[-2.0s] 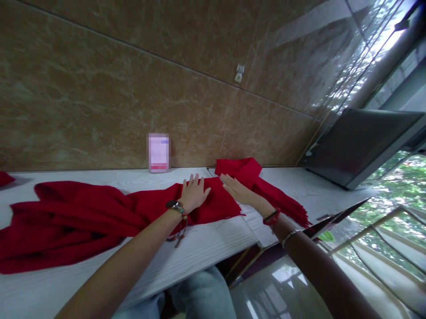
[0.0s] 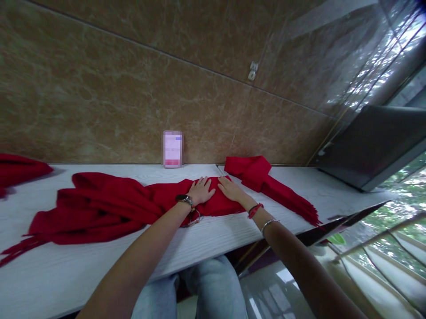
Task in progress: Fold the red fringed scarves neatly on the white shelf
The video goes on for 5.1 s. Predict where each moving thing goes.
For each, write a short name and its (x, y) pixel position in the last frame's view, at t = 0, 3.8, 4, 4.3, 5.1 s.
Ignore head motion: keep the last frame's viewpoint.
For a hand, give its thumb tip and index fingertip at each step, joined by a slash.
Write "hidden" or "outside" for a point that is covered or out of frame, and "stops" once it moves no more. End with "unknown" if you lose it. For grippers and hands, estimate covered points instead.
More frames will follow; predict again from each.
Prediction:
red fringed scarf: (150, 200) (154, 209) (152, 211) (152, 211) (145, 209)
left hand: (215, 190)/(211, 181) outside outside (5, 217)/(50, 192) outside
right hand: (219, 186)/(217, 179) (168, 199)/(167, 191) (168, 199)/(167, 191) (167, 199)/(165, 191) (165, 202)/(162, 193)

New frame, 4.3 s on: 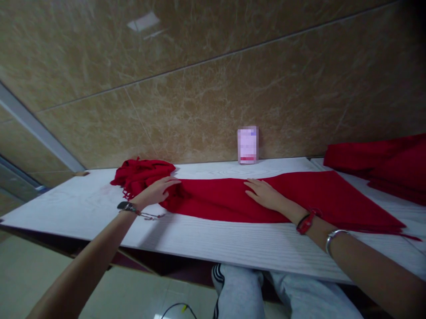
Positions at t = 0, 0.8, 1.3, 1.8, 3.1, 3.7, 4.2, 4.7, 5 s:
red fringed scarf: (232, 199) (226, 197) (224, 196) (223, 196) (226, 196) (226, 197) (229, 197) (205, 192) (205, 192)
left hand: (165, 190)/(177, 178) (147, 196)/(154, 192) (205, 205)/(212, 205) (203, 211)/(208, 211) (205, 209)/(207, 210) (202, 213)/(206, 214) (218, 204)/(222, 201) (233, 196)/(234, 185) (251, 192)/(251, 181)
right hand: (246, 191)/(243, 183) (244, 194)/(240, 185) (237, 208)/(228, 198) (238, 216)/(228, 214) (251, 213)/(240, 209) (267, 221)/(252, 217) (263, 225)/(250, 212) (264, 225)/(253, 205) (276, 191)/(271, 175)

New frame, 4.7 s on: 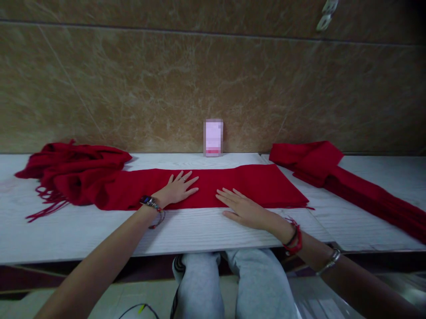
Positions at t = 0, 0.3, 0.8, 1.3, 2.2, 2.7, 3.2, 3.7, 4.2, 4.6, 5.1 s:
left hand: (196, 189)/(198, 178) (213, 185)/(214, 174) (217, 192)/(217, 178) (218, 199)/(214, 180) (225, 192)/(225, 181) (240, 195)/(242, 185) unknown
right hand: (223, 214)/(214, 197) (234, 182)/(231, 169) (235, 188)/(232, 175) (241, 196)/(235, 183) (261, 177)/(257, 167) (258, 180)/(253, 170) (268, 172)/(264, 166) (254, 180)/(249, 171) (269, 173)/(266, 164) (265, 183)/(261, 173) (257, 172)/(253, 164)

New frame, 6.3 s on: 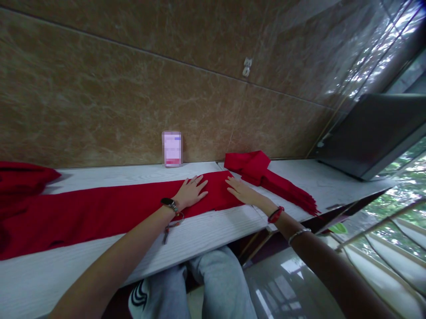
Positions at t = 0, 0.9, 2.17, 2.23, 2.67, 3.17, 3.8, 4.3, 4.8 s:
red fringed scarf: (123, 208) (133, 211) (131, 200) (134, 195) (179, 180) (196, 198) (185, 190) (178, 194) (167, 195)
left hand: (208, 192)/(208, 183) (149, 194)/(154, 188) (152, 174)/(153, 173) (154, 170)/(156, 168) (196, 144)/(200, 141) (223, 171)/(227, 171) (233, 182)/(233, 175) (231, 181)/(229, 173) (218, 186)/(215, 178)
right hand: (228, 189)/(224, 181) (162, 226)/(153, 220) (153, 215)/(152, 218) (156, 209)/(154, 212) (226, 167)/(223, 171) unknown

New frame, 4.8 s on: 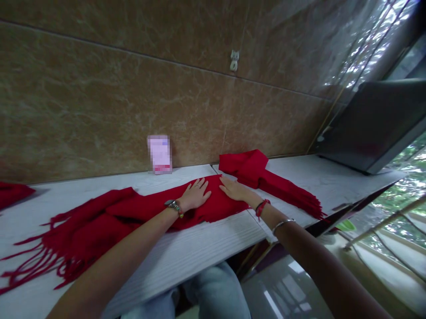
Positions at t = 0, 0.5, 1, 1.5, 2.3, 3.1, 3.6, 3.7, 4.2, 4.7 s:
left hand: (211, 192)/(208, 183) (208, 201)/(203, 187) (190, 217)/(198, 214) (192, 222)/(195, 223) (195, 215)/(196, 215) (202, 210)/(202, 203) (203, 196)/(198, 185) (203, 196)/(198, 185) unknown
right hand: (220, 187)/(218, 180) (211, 187)/(210, 180) (211, 196)/(206, 187) (218, 215)/(207, 208) (216, 213)/(209, 207) (224, 203)/(216, 199) (211, 188)/(207, 181) (217, 187)/(214, 180) (206, 188)/(202, 180) (217, 179)/(216, 171)

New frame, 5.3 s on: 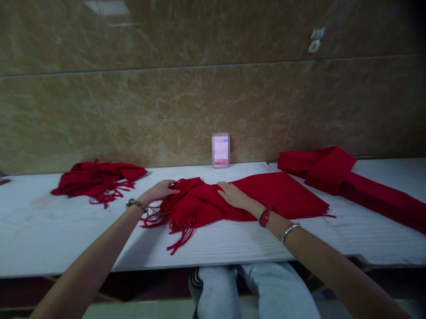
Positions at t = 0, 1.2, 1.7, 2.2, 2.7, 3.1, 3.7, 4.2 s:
right hand: (218, 191)/(216, 184) (221, 193)/(217, 188) (220, 194)/(217, 188) (221, 194)/(218, 188) (221, 194)/(217, 189) (221, 195)/(217, 189) (214, 201)/(208, 195) (209, 218)/(197, 212)

